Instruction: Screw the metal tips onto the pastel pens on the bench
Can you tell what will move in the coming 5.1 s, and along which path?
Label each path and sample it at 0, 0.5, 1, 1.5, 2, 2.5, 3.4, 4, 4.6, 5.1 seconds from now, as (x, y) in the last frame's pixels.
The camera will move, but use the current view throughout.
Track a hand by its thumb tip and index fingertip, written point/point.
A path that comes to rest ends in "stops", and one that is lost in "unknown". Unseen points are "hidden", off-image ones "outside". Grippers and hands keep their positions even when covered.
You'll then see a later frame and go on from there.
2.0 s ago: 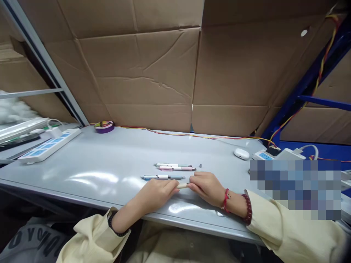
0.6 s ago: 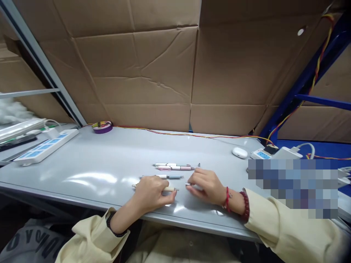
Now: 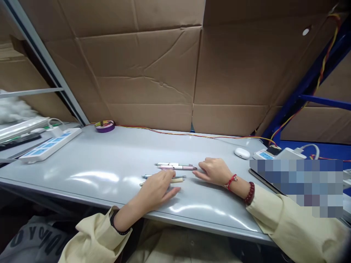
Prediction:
pink pen: (177, 168) (177, 168) (169, 172) (169, 184) (170, 186) (168, 188) (160, 193) (162, 192) (161, 190) (162, 184)
metal pen tip: (195, 168) (194, 174) (193, 180) (192, 181) (191, 181) (188, 183) (184, 193) (203, 171) stops
left hand: (179, 186)/(174, 181) (176, 182)/(176, 183) (175, 182)/(177, 178) (177, 183)/(175, 186) (177, 186)/(177, 186) (180, 186)/(177, 187) (176, 191)/(165, 197) (178, 192)/(171, 195) (180, 188)/(174, 189) (177, 184)/(173, 184)
right hand: (194, 170)/(203, 172) (194, 168)/(194, 168) (196, 180)/(195, 181) (189, 182)/(189, 181) (189, 185)/(191, 184) (187, 184)/(190, 186) (185, 196)/(185, 193) (200, 168)/(211, 177) (198, 159)/(200, 164) (189, 163)/(190, 166)

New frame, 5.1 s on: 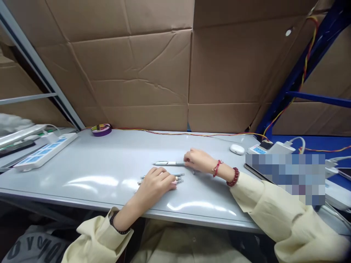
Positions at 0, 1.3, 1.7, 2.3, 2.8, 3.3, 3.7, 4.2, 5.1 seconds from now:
cream pen: (160, 180) (158, 171) (158, 171) (158, 171) (158, 171) (158, 171) (158, 171) (159, 170) (173, 167)
pink pen: (160, 184) (156, 175) (156, 175) (156, 175) (156, 175) (156, 175) (156, 175) (158, 175) (170, 173)
green pen: (172, 164) (166, 183) (164, 186) (162, 188) (161, 188) (159, 186) (161, 181) (165, 184) (170, 179)
blue pen: (162, 176) (160, 164) (160, 164) (160, 164) (160, 164) (160, 164) (160, 164) (160, 164) (174, 164)
metal pen tip: hidden (186, 181) (185, 182) (183, 185) (184, 185) (190, 176) (201, 170) (201, 170) hidden
left hand: (175, 183)/(171, 183) (176, 182)/(174, 188) (179, 185)/(175, 191) (176, 183)/(172, 191) (178, 186)/(169, 195) (174, 183)/(165, 194) (175, 183)/(176, 174) (172, 186)/(175, 169) (176, 183)/(177, 160)
right hand: (186, 162)/(187, 164) (184, 182)/(187, 184) (184, 185)/(187, 186) (182, 190)/(186, 187) (187, 186)/(185, 189) (194, 175)/(191, 179) (200, 163)/(212, 171) (204, 155)/(210, 164) (190, 175)/(191, 166)

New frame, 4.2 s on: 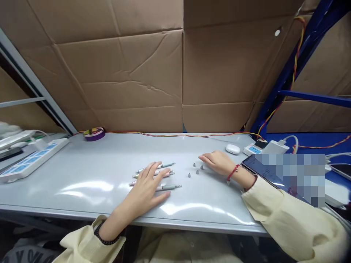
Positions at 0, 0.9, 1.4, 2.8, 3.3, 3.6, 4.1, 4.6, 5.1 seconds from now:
cream pen: (154, 174) (168, 170) (164, 170) (162, 176) stops
pink pen: (152, 179) (166, 176) (161, 175) (160, 180) stops
green pen: (160, 188) (165, 183) (163, 185) stops
blue pen: (156, 167) (169, 166) (168, 167) (162, 172) stops
left hand: (168, 190)/(170, 172) (172, 187)/(172, 163) (153, 177)/(151, 157) (157, 188)/(157, 170) (158, 189)/(157, 171) (158, 188)/(157, 170) (158, 189)/(158, 171) (158, 191)/(160, 173) (157, 191)/(156, 189)
right hand: (199, 157)/(206, 166) (186, 178)/(187, 168) (188, 173)/(186, 164) (178, 184)/(172, 173) (180, 183)/(174, 174) (191, 172)/(186, 169) (194, 176)/(192, 177) (192, 179)/(191, 180) (190, 179)/(189, 180)

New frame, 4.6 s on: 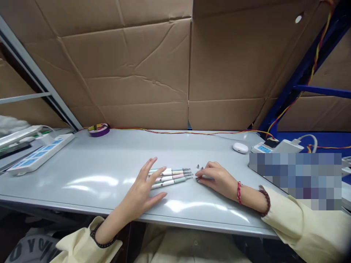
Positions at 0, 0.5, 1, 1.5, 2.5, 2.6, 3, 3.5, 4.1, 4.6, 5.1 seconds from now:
green pen: (169, 183) (169, 184) (169, 190) (169, 190) (175, 193) (176, 192) (177, 190) (177, 193) (178, 195) (177, 193) (172, 191)
metal pen tip: (197, 179) (195, 177) (195, 178) (195, 180) (196, 184) (197, 182) (198, 181) (198, 184) (200, 189) (198, 184) (190, 177)
left hand: (164, 189)/(165, 171) (163, 189)/(162, 187) (164, 192)/(160, 194) (164, 192)/(160, 196) (170, 196)/(162, 205) (172, 196)/(163, 204) (174, 194)/(164, 202) (174, 195)/(164, 203) (174, 197)/(164, 205) (171, 197)/(171, 196) (165, 203)/(172, 206)
right hand: (199, 178)/(197, 179) (197, 177)/(195, 178) (198, 178)/(195, 178) (197, 180)/(195, 181) (199, 187)/(196, 185) (199, 185)/(198, 186) (199, 188)/(192, 177) (198, 190)/(194, 183) (199, 192)/(199, 191) (194, 181)/(203, 195) (192, 198)/(204, 205)

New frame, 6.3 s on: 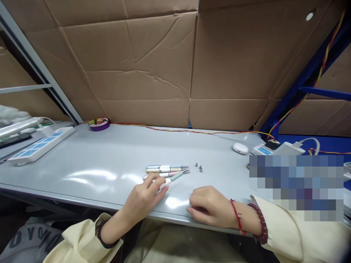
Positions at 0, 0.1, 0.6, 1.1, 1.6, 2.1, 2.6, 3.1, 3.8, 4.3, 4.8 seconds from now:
pink pen: (165, 175) (165, 175) (165, 175) (165, 175) (165, 175) (165, 175) (165, 175) (167, 177) (164, 182) (166, 186) (168, 188)
green pen: (167, 182) (167, 182) (166, 187) (168, 191) (171, 191) (178, 183) (212, 156) (215, 161) stops
metal pen tip: (185, 172) (185, 172) (184, 177) (188, 183) (190, 180) (195, 170) hidden hidden hidden (232, 175) (232, 175)
metal pen tip: (201, 170) (201, 170) (201, 170) (201, 170) (201, 170) (201, 170) (201, 170) (200, 170) (197, 171) (188, 179) (187, 183)
left hand: (164, 186)/(164, 184) (164, 186)/(164, 183) (163, 187)/(162, 190) (163, 190)/(161, 194) (161, 217)/(165, 205) (163, 217)/(169, 199) (162, 187)/(166, 187) (165, 186)/(171, 180) (163, 182)/(168, 182) (166, 186)/(172, 185) (168, 188)/(172, 188)
right hand: (189, 211)/(200, 217) (189, 211)/(200, 217) (189, 210)/(199, 217) (188, 207)/(179, 197) (181, 204)/(173, 179) (181, 191)/(176, 179) (208, 155)/(204, 145) (201, 170)/(203, 172) (200, 172)/(198, 174) (193, 181)/(191, 181) (189, 184)/(186, 184)

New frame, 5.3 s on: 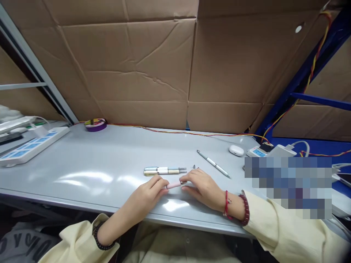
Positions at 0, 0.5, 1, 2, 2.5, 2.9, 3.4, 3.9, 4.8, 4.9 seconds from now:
cream pen: (165, 172) (165, 172) (165, 172) (165, 172) (165, 172) (165, 172) (165, 172) (165, 172) (173, 188) (173, 186)
pink pen: (164, 188) (164, 189) (164, 190) (170, 193) (167, 192) (167, 192) (198, 152) (209, 161) (206, 161) (206, 161)
metal pen tip: (183, 183) (183, 184) (183, 186) (189, 177) (182, 177) (181, 176) (203, 130) (197, 151) (195, 153) (195, 153)
left hand: (165, 188)/(169, 189) (166, 189)/(168, 190) (167, 191)/(168, 190) (158, 211)/(169, 211) (157, 226)/(164, 222) (158, 217)/(156, 225) (161, 196)/(171, 190) (164, 191)/(171, 177) (166, 187)/(169, 186) (165, 186)/(168, 187)
right hand: (181, 188)/(179, 183) (183, 185)/(184, 186) (182, 185)/(189, 192) (179, 179)/(180, 194) (166, 186)/(175, 208) (166, 185)/(174, 208) (194, 155)/(196, 164) (208, 162)/(214, 165) (197, 168)/(198, 171) (197, 165)/(196, 168)

